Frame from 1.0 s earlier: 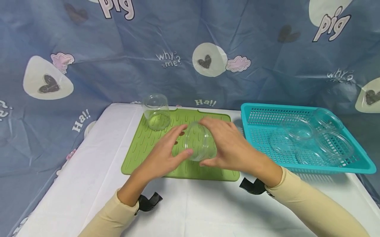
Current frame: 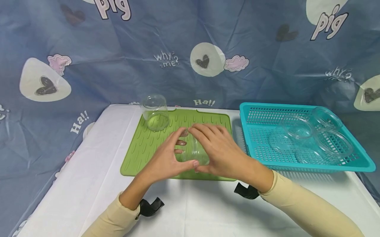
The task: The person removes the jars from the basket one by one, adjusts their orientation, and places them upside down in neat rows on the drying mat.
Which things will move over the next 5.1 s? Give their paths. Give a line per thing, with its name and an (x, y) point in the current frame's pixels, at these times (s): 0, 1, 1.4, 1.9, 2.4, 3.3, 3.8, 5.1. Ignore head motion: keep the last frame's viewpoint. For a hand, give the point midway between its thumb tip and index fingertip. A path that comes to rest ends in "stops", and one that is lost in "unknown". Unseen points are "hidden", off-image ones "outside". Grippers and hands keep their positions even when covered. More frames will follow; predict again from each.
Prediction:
clear plastic jar: (200, 146) (200, 152) (198, 155) (194, 156) (195, 159) (216, 141) (213, 129) (206, 121)
left hand: (190, 144) (180, 147) (175, 147) (174, 148) (166, 157) (139, 158) (140, 162) (141, 163)
right hand: (187, 150) (200, 153) (209, 158) (206, 158) (207, 161) (221, 143) (216, 130) (205, 116)

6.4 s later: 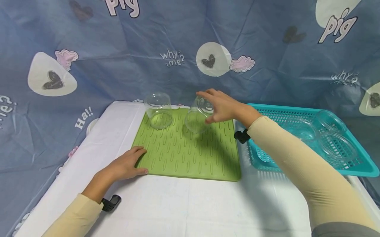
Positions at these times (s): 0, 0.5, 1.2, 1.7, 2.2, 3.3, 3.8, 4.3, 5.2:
clear plastic jar: (200, 115) (197, 112) (195, 111) (191, 112) stops
right hand: (196, 107) (193, 104) (189, 101) (184, 102) (181, 104) (179, 104) (179, 100) (188, 107) (243, 124)

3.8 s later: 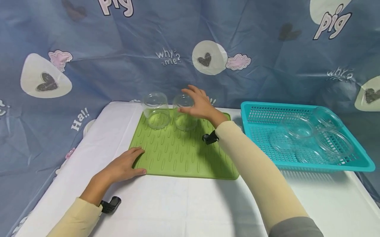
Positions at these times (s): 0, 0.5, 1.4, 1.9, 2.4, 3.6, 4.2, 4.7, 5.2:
clear plastic jar: (325, 146) (325, 146) (325, 146) (325, 146) (325, 146) (325, 146) (320, 146) (326, 145) (338, 141)
right hand: (176, 100) (185, 106) (240, 122) (269, 124) (314, 126) (325, 136) (324, 143) (331, 142) (344, 133)

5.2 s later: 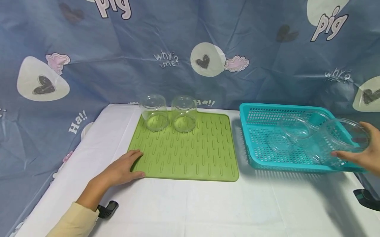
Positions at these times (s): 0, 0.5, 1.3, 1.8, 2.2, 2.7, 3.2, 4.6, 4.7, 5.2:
clear plastic jar: (337, 142) (341, 132) (324, 104) (291, 96) (266, 95) (246, 98) (216, 115) (202, 150) (201, 151) (199, 155)
right hand: (343, 133) (348, 126) (326, 91) (292, 89) (264, 89) (243, 95) (209, 115) (190, 150) (188, 152) (183, 157)

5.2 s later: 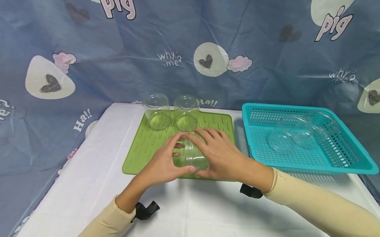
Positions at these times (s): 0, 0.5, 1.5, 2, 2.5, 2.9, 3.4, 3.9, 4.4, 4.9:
clear plastic jar: (201, 153) (199, 156) (199, 178) (198, 184) (203, 166) (229, 137) (230, 117) (224, 114) (215, 114) (215, 116)
left hand: (187, 149) (186, 153) (175, 170) (176, 170) (170, 166) (149, 157) (140, 156) (139, 160) stops
right hand: (185, 156) (187, 158) (206, 180) (211, 187) (218, 173) (235, 139) (229, 111) (220, 108) (210, 107) (211, 108)

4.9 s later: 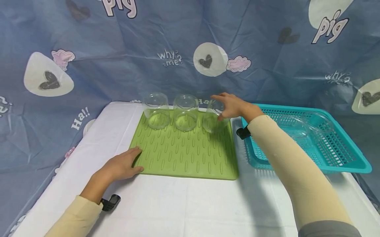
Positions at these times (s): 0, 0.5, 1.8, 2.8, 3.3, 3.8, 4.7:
clear plastic jar: (291, 131) (291, 131) (291, 131) (291, 131) (291, 131) (284, 127) (274, 125)
right hand: (210, 107) (209, 106) (219, 102) (286, 124) (290, 126) (285, 127) (275, 126)

